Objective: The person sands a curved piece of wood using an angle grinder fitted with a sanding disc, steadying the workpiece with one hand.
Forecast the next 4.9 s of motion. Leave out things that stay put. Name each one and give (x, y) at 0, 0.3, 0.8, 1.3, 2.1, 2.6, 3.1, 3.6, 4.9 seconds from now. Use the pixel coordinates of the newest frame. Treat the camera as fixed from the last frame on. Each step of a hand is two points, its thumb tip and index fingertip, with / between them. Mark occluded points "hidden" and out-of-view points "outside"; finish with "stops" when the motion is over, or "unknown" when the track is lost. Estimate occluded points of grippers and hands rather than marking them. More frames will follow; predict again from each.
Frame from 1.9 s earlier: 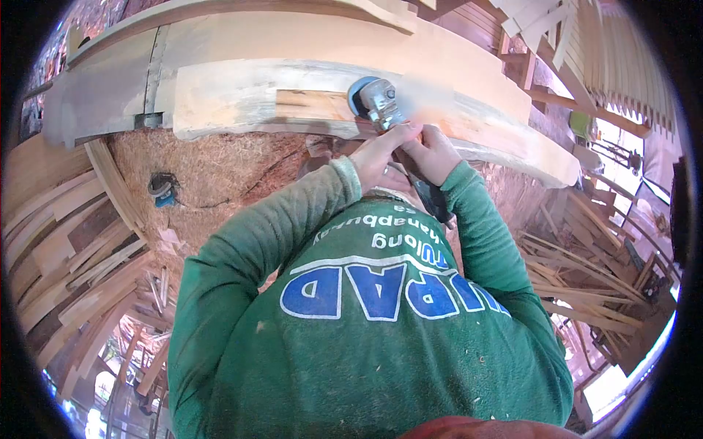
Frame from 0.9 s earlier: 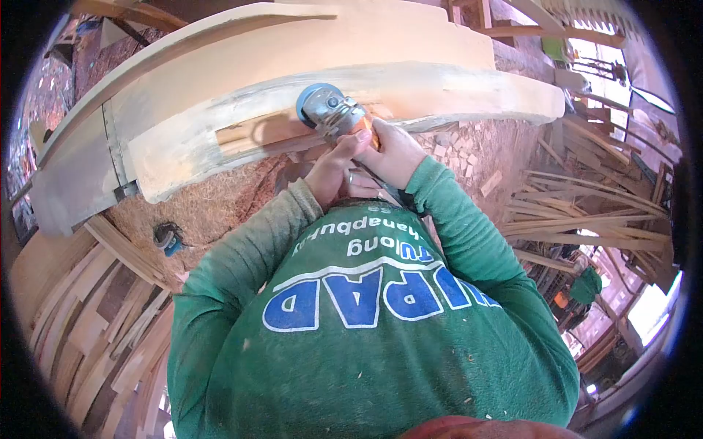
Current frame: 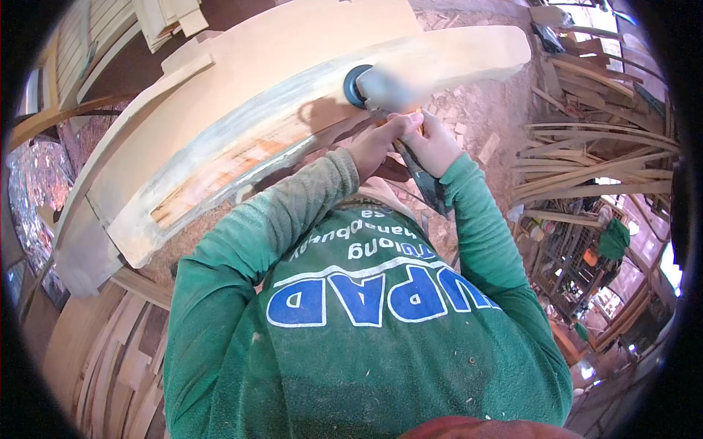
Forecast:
orange and black angle grinder: (404, 132) (437, 121) (391, 130) (426, 132) (361, 157) (245, 203) (358, 169) (437, 129) (192, 226)
thin wooden slat: (288, 134) (288, 134) (288, 134) (288, 134) (273, 123) (251, 136) (265, 132) (279, 120) (199, 170)
left hand: (415, 114)/(420, 134) (460, 103)/(457, 121) (391, 114)/(406, 132) (442, 122)/(447, 135) (209, 199)/(186, 180) (189, 203)/(173, 188) (181, 188)/(171, 187) (181, 185)/(172, 182) (152, 257)/(139, 252)
right hand: (397, 125)/(401, 119) (436, 109)/(433, 105) (380, 131)/(386, 122) (419, 128)/(417, 120) (335, 143)/(347, 145) (212, 214)/(243, 189) (337, 146)/(356, 149) (426, 106)/(428, 122) (167, 234)/(202, 216)

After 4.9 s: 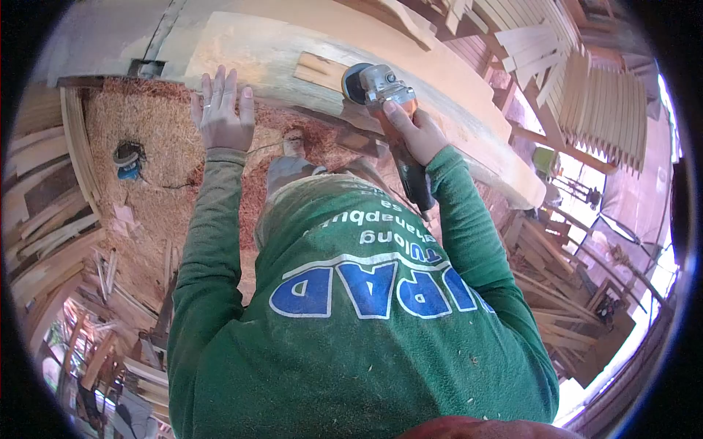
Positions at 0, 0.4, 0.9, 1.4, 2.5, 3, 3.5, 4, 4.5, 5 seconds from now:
orange and black angle grinder: (399, 125) (358, 107) (371, 108) (342, 106) (484, 199) (491, 182) (396, 120) (354, 96) (436, 143) (491, 182)
thin wooden slat: (412, 101) (412, 101) (412, 101) (412, 101) (393, 116) (382, 115) stops
left hand: (246, 91)/(233, 70) (227, 107)/(212, 88) (221, 108)/(210, 92) (206, 106)/(189, 93) (441, 163)/(453, 137) (496, 188)/(476, 181) (415, 104)/(409, 120) (370, 74)/(373, 94) (457, 134)/(437, 154) (511, 180)/(490, 192)
right hand: (387, 104)/(390, 127) (335, 88)/(356, 104) (352, 94)/(375, 107) (314, 87)/(334, 108) (495, 184)/(482, 194) (501, 170)/(482, 173) (395, 123)/(389, 124) (342, 97)/(348, 104) (433, 142)/(425, 144) (492, 180)/(481, 179)

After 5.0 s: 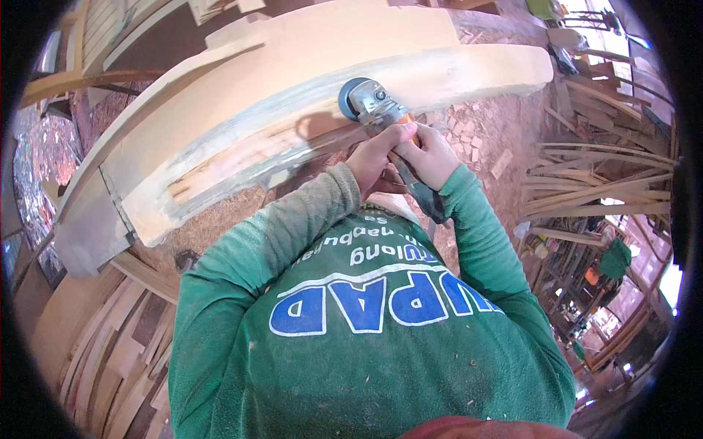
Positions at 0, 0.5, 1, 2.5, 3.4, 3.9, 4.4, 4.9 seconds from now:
orange and black angle grinder: (399, 139) (478, 127) (457, 129) (379, 166) (207, 211) (295, 179) (419, 144) (460, 134)
left hand: (411, 125)/(415, 146) (497, 115)/(489, 133) (464, 119)/(467, 137) (385, 149)/(390, 153) (180, 212)/(207, 189) (271, 171)/(301, 162) (432, 131)/(431, 137) (486, 117)/(464, 125)
right hand: (395, 139)/(395, 136) (473, 127)/(463, 124) (448, 131)/(447, 137) (371, 160)/(372, 149) (188, 220)/(206, 199) (273, 182)/(292, 166) (411, 142)/(409, 133) (461, 116)/(454, 118)

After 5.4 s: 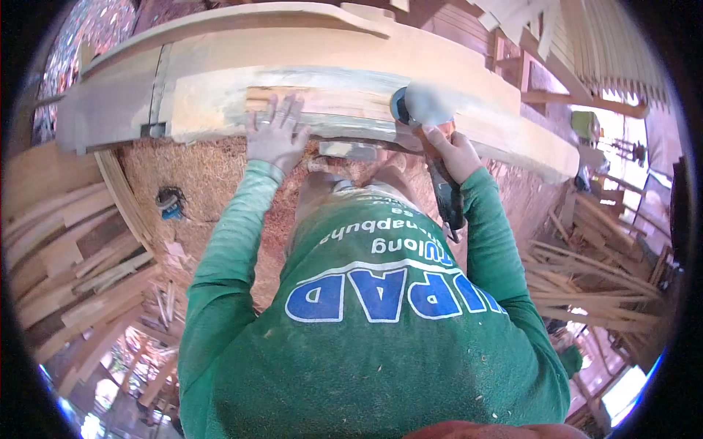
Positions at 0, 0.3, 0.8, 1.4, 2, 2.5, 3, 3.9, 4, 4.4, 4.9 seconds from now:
orange and black angle grinder: (437, 151) (360, 129) (281, 128) (410, 155) (486, 177) (518, 183) (468, 172) (324, 138) (359, 143) (483, 185) (484, 180)
thin wooden slat: (368, 103) (383, 90) (383, 90) (367, 106) (381, 114) (404, 118) (373, 116) (368, 110) (364, 113) (378, 110) (406, 112)
left hand: (307, 129)/(293, 98) (234, 130)/(211, 111) (216, 148)/(195, 135) (312, 89)/(306, 75) (384, 108)/(368, 94) (428, 118)/(408, 101) (328, 128)/(331, 105) (254, 93)/(250, 88) (278, 95)/(268, 84) (334, 98)/(326, 80) (408, 118)/(399, 98)
right hand: (425, 125)/(428, 144) (332, 109)/(357, 126) (248, 117)/(283, 128) (394, 131)/(405, 151) (487, 152)/(479, 168) (527, 162)/(513, 169) (472, 141)/(461, 154) (289, 121)/(312, 124) (331, 122)/(347, 135) (491, 154)/(476, 165) (484, 157)/(475, 163)

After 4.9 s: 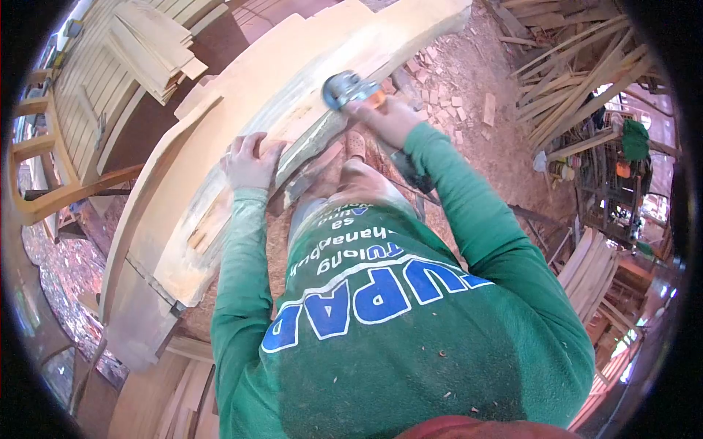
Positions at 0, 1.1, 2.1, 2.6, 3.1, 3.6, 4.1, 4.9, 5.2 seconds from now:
orange and black angle grinder: (379, 119) (310, 149) (249, 219) (375, 110) (460, 95) (451, 102) (405, 103) (291, 181) (251, 236)
thin wooden slat: (280, 138) (242, 181) (249, 177) (272, 153) (280, 155) (276, 166) (275, 147) (261, 166) (261, 166)
left hand: (282, 145)/(262, 139) (201, 261)/(182, 259) (203, 256)/(189, 252) (254, 187)/(229, 172) (266, 175)/(253, 172) (266, 180)/(259, 175) (263, 198)/(243, 182) (213, 264)/(200, 258) (216, 292)/(205, 287)
right hand: (351, 109)/(363, 111) (273, 152)/(306, 143) (221, 241)/(248, 215) (345, 98)/(367, 107) (458, 72)/(451, 77) (448, 83)/(442, 96) (393, 82)/(389, 94) (260, 193)/(289, 171) (227, 253)/(252, 226)

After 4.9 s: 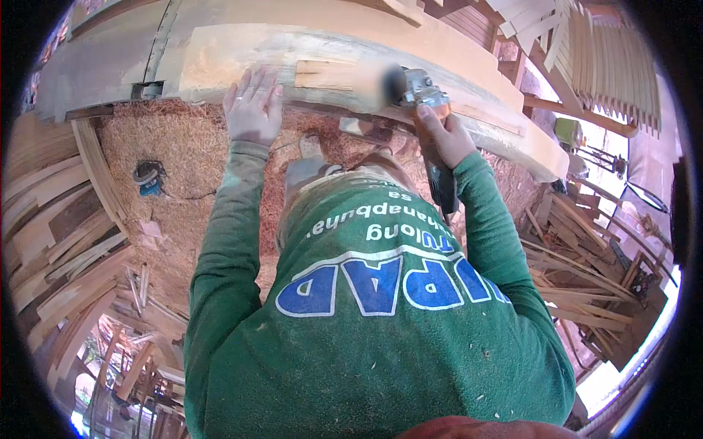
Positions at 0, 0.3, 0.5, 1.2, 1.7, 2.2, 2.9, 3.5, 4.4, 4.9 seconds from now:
orange and black angle grinder: (433, 132) (382, 120) (362, 113) (473, 151) (408, 125) (365, 117) (340, 113) (491, 156) (532, 220) (562, 188)
thin wooden slat: (423, 94) (423, 94) (423, 94) (425, 89) (404, 94) (404, 94) (404, 94) (463, 103) (540, 19) (554, 33)
left hand: (278, 91)/(275, 71) (239, 113)/(236, 96) (232, 119)/(227, 102) (320, 87)/(316, 69) (280, 106)/(279, 94) (230, 141)/(226, 129) (247, 111)/(244, 100) (378, 86)/(374, 66) (560, 29)/(555, 10) (539, 204)/(526, 197)
right hand: (420, 110)/(425, 123) (357, 103)/(374, 115) (335, 100)/(360, 113) (477, 127)/(467, 135) (391, 101)/(399, 115) (336, 133)/(352, 105) (313, 121)/(332, 106) (480, 148)/(483, 146) (535, 214)/(531, 211) (572, 187)/(568, 181)

